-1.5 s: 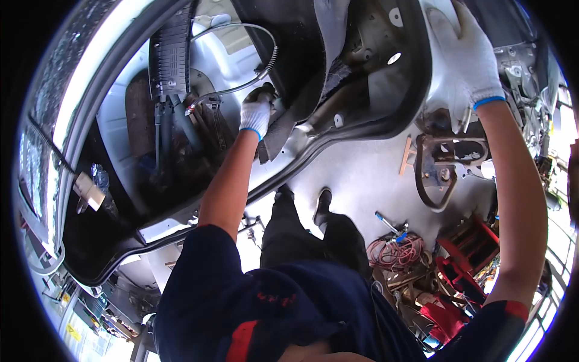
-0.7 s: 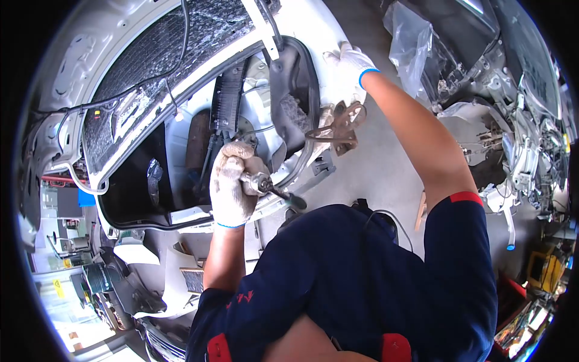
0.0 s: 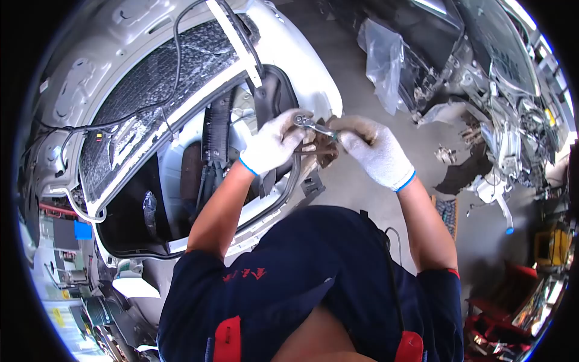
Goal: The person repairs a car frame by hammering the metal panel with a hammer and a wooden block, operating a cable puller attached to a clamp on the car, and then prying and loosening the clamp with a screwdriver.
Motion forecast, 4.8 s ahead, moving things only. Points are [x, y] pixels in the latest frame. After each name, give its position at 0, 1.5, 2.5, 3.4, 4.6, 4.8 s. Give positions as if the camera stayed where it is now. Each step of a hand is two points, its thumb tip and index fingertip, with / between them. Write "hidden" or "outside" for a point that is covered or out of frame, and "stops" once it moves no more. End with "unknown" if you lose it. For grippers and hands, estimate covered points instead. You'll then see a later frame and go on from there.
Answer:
ratchet wrench with dark green handle: [324, 131] [321, 137] [322, 128] [316, 150] [316, 105] [319, 107]
left hand: [301, 132]/[308, 117] [304, 130]/[303, 116] [304, 126]/[302, 119] [315, 122]/[310, 121] [319, 127]/[306, 124] [311, 129]/[312, 113]
right hand: [344, 135]/[336, 127] [328, 151]/[333, 136] [327, 139]/[333, 126] [316, 168]/[321, 146] [320, 75]/[315, 70] [328, 79]/[323, 73]

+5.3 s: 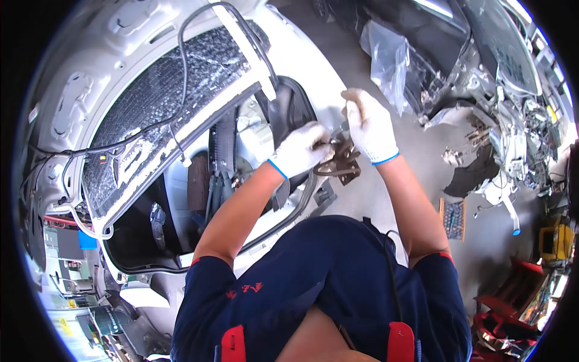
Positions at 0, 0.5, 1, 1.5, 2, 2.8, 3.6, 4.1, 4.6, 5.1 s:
ratchet wrench with dark green handle: [340, 132] [338, 152] [347, 128] [348, 133] [342, 133] [338, 122] [332, 119] [336, 120] [332, 114] [336, 171]
left hand: [328, 149]/[324, 140] [332, 148]/[334, 138] [334, 144]/[334, 141] [336, 146]/[333, 145] [337, 141]/[335, 139] [337, 136]/[329, 140] [336, 133]/[328, 140] [338, 135]/[328, 140] [337, 133]/[331, 137] [334, 147]/[332, 142]
right hand: [350, 105]/[346, 98] [348, 160]/[343, 147] [356, 111]/[347, 104] [356, 112]/[346, 106] [352, 106]/[341, 102] [330, 83]/[321, 86] [330, 80]/[321, 77] [339, 85]/[331, 89] [332, 78]/[325, 90] [319, 79]/[312, 68]

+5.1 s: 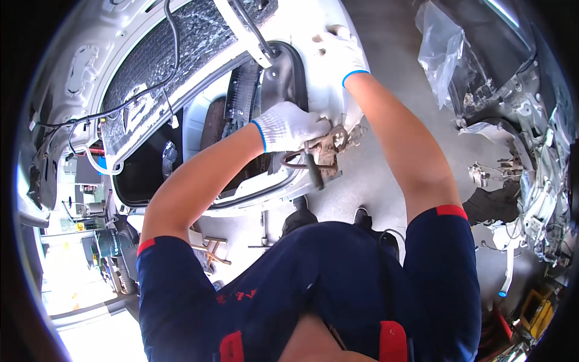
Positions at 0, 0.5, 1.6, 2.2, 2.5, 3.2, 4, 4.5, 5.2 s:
ratchet wrench with dark green handle: [310, 163] [324, 146] [322, 116] [311, 94] [322, 113] [315, 116] [313, 123] [304, 146] [295, 161]
left hand: [316, 135]/[314, 129] [319, 124]/[318, 126] [319, 124]/[320, 124] [323, 120]/[317, 128] [323, 124]/[323, 123] [319, 129]/[320, 122] [320, 127]/[313, 131] [324, 134]/[315, 134] [317, 130]/[315, 125]
right hand: [323, 50]/[318, 37] [321, 33]/[320, 28] [320, 45]/[319, 38] [319, 51]/[319, 41] [320, 49]/[319, 41] [322, 178]/[324, 156] [313, 167]/[320, 151] [314, 170]/[320, 153] [313, 170]/[321, 157]

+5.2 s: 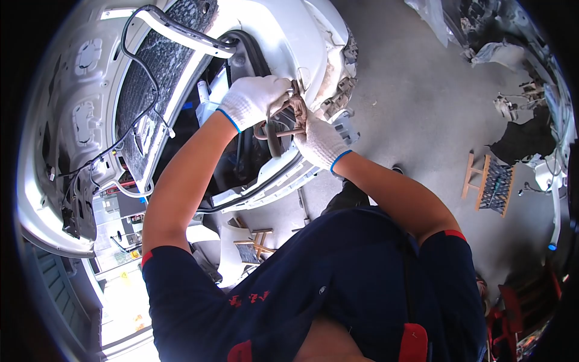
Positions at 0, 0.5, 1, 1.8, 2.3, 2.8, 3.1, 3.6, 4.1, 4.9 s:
ratchet wrench with dark green handle: [271, 129] [262, 68] [275, 129] [277, 119] [279, 86] [264, 79] [280, 89] [279, 122] [266, 80] [266, 81]
left hand: [282, 93]/[281, 89] [283, 90]/[282, 95] [287, 90]/[281, 87] [289, 89]/[286, 89] [285, 82]/[280, 88] [282, 83]/[282, 87] [284, 90]/[282, 91] [282, 92]/[283, 88] [281, 82]/[286, 90] [282, 88]/[281, 89]

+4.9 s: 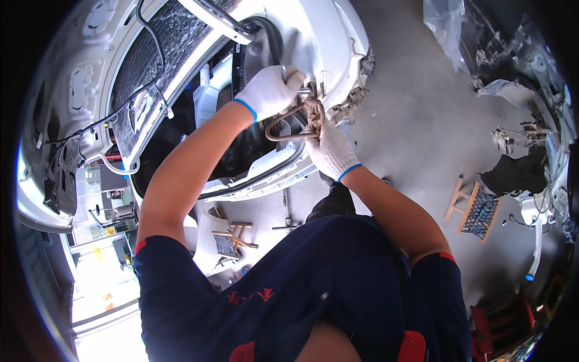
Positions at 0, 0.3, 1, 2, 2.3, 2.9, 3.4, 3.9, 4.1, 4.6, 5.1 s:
ratchet wrench with dark green handle: [286, 77] [292, 78] [299, 125] [297, 85] [289, 68] [297, 135] [300, 93] [282, 57] [288, 136] [281, 73] [303, 87]
left hand: [302, 88]/[299, 89] [303, 90]/[296, 89] [302, 91]/[298, 93] [304, 86]/[296, 92] [300, 84]/[300, 94] [295, 106]/[298, 92] [303, 91]/[297, 92] [295, 82]/[299, 94] [295, 101]/[294, 93] [302, 86]/[300, 94] [300, 95]/[293, 96]
right hand: [307, 135]/[315, 122] [307, 135]/[314, 120] [307, 135]/[316, 119] [293, 123]/[298, 129] [302, 127]/[306, 129] [306, 118]/[307, 116] [306, 118]/[306, 117] [307, 126]/[305, 123] [305, 126]/[308, 130] [306, 131]/[310, 131] [308, 127]/[311, 134]

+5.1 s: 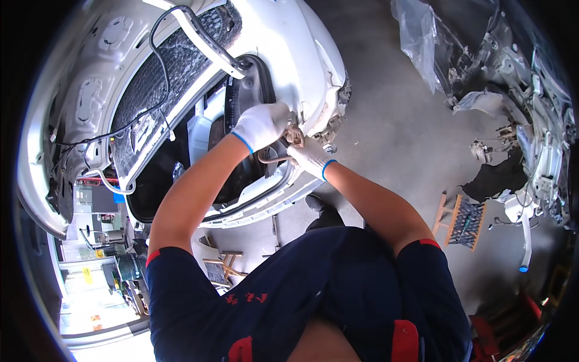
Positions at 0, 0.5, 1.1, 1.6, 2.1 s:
ratchet wrench with dark green handle: [287, 116] [276, 153] [285, 124] [272, 156] [269, 106]

